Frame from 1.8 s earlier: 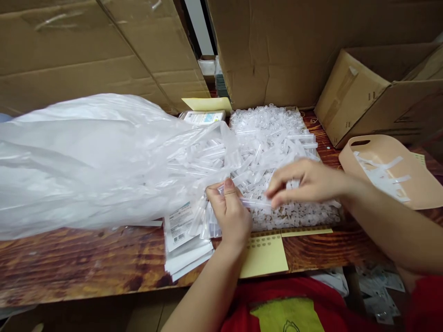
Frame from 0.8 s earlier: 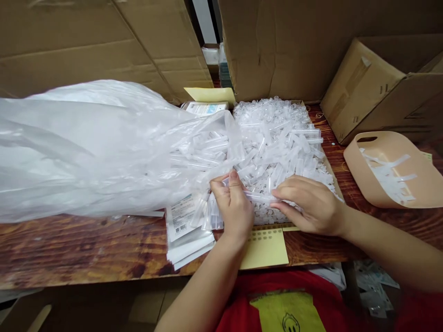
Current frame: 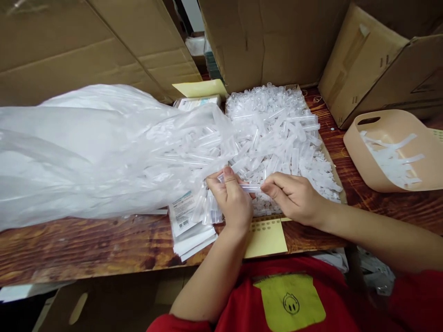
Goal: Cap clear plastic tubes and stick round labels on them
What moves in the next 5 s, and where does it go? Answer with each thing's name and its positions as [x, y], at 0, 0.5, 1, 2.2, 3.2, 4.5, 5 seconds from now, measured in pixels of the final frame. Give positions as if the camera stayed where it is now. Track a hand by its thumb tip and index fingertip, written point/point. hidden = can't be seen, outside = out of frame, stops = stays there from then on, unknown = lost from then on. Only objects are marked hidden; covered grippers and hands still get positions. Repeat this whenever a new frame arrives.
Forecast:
clear plastic tube: [251, 187] [256, 193] [302, 121] hidden hidden hidden hidden
clear plastic tube: hidden [226, 184] [235, 173] hidden hidden hidden hidden
clear plastic tube: hidden hidden hidden [279, 170] [272, 183] [241, 188] [272, 194]
clear plastic cap: hidden hidden hidden hidden hidden [281, 154] [282, 186]
left hand: [227, 164]/[225, 177] [231, 179]/[223, 180] [246, 170]/[232, 170] [257, 196]/[262, 196] [263, 183]/[261, 182] [257, 185]/[256, 182] [275, 202]/[271, 198]
right hand: [262, 195]/[262, 194] [261, 183]/[275, 208] [313, 123]/[314, 131] [281, 177]/[273, 165] [280, 191]/[276, 184] [277, 161]/[280, 155] [280, 186]/[290, 197]

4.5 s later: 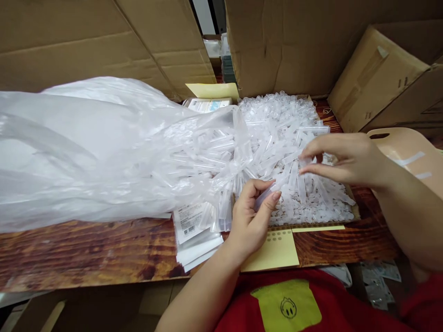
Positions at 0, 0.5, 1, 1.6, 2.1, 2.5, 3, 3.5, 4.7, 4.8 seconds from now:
clear plastic tube: [265, 196] [299, 204] [302, 202] [261, 128] [265, 124] [265, 124] [265, 124] [265, 124] hidden hidden
clear plastic tube: hidden hidden hidden hidden hidden [295, 179] [286, 187] [281, 192] [278, 193] [280, 197]
clear plastic cap: [305, 162] [303, 195] [315, 195] hidden hidden hidden hidden hidden hidden hidden
left hand: [277, 192]/[274, 189] [294, 212]/[289, 207] [295, 212]/[289, 209] [269, 198]/[269, 201] [265, 201]/[272, 200] [276, 189]/[278, 179] [287, 189]/[281, 176] [269, 175]/[279, 174] [283, 193]/[285, 175] [288, 194]/[286, 183]
right hand: [300, 170]/[304, 164] [304, 195]/[310, 206] [305, 202]/[306, 203] [264, 120]/[273, 127] [299, 184]/[300, 189] [305, 185]/[296, 173] [297, 191]/[289, 187] [291, 204]/[291, 207] [298, 121]/[293, 117] [298, 122]/[293, 118]

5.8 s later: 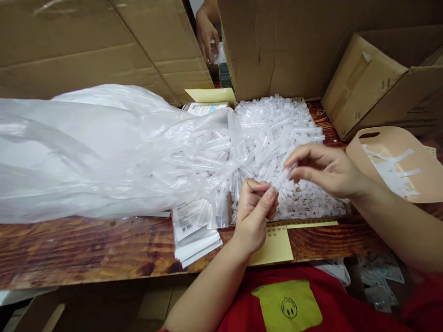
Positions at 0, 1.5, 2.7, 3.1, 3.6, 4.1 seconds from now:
left hand: [278, 190]/[264, 194] [279, 209]/[274, 198] unknown
right hand: [290, 170]/[289, 164] [269, 186]/[296, 184] [269, 206]/[274, 209] [305, 184]/[312, 185] [294, 194]/[289, 188] [291, 210]/[288, 200]

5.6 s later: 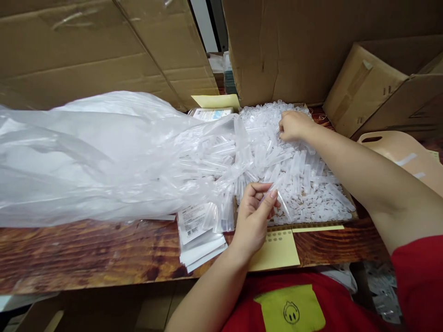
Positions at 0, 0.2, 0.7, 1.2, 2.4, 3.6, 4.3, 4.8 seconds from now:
clear plastic tube: [271, 191] [252, 181] [271, 189] [290, 199] [295, 132] hidden hidden hidden
clear plastic tube: hidden hidden hidden hidden hidden hidden [313, 201] [291, 202]
clear plastic cap: hidden [278, 125] [282, 188] [298, 197] hidden hidden hidden hidden
left hand: [279, 188]/[269, 190] [256, 181]/[249, 187] [270, 190]/[257, 198] [282, 197]/[267, 205] [265, 183]/[260, 177] [265, 204]/[273, 208] [287, 192]/[285, 189] [283, 192]/[284, 194]
right hand: [281, 136]/[281, 133] [277, 130]/[277, 127] [287, 194]/[286, 188] [300, 196]/[302, 201] [289, 142]/[293, 144] [332, 176]/[347, 181] [325, 208]/[322, 200] [299, 215]/[299, 219]

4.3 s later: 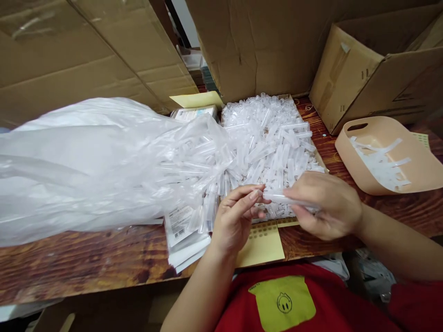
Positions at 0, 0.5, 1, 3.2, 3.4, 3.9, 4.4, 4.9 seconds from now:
clear plastic tube: [284, 199] [265, 201] [262, 201] [246, 194] [245, 195] [246, 197] [257, 200] [256, 207]
clear plastic cap: hidden hidden hidden hidden hidden [297, 179] [276, 188] [268, 199]
right hand: [294, 207]/[286, 200] [273, 214]/[273, 218] [264, 219]/[267, 224] [331, 190]/[327, 201] [325, 194]/[321, 201] [305, 184]/[301, 190] [279, 194]/[272, 193] [269, 195]/[281, 203]

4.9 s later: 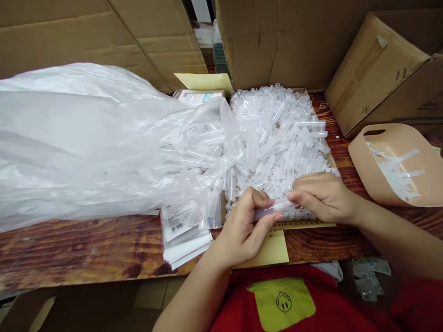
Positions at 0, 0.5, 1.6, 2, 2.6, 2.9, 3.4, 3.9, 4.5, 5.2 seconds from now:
clear plastic tube: [271, 208] [274, 202] [254, 120] hidden hidden hidden hidden hidden hidden hidden
clear plastic tube: hidden hidden hidden hidden [295, 196] [278, 200] [298, 205] [282, 208] [258, 189] [259, 192]
left hand: [275, 212]/[266, 209] [276, 208]/[265, 207] [248, 207]/[256, 205] [255, 200]/[261, 196] [264, 180]/[254, 171] [275, 186]/[257, 177] [282, 213]/[270, 205] [268, 185]/[272, 189] [257, 176]/[263, 182] [263, 193]/[262, 193]
right hand: [290, 198]/[300, 207] [290, 197]/[290, 196] [264, 120]/[265, 114] [330, 179]/[326, 181] [292, 206]/[289, 193] [281, 206]/[276, 195] [294, 213]/[287, 208] [285, 221]/[287, 229] [287, 204]/[279, 190] [321, 155]/[318, 158]

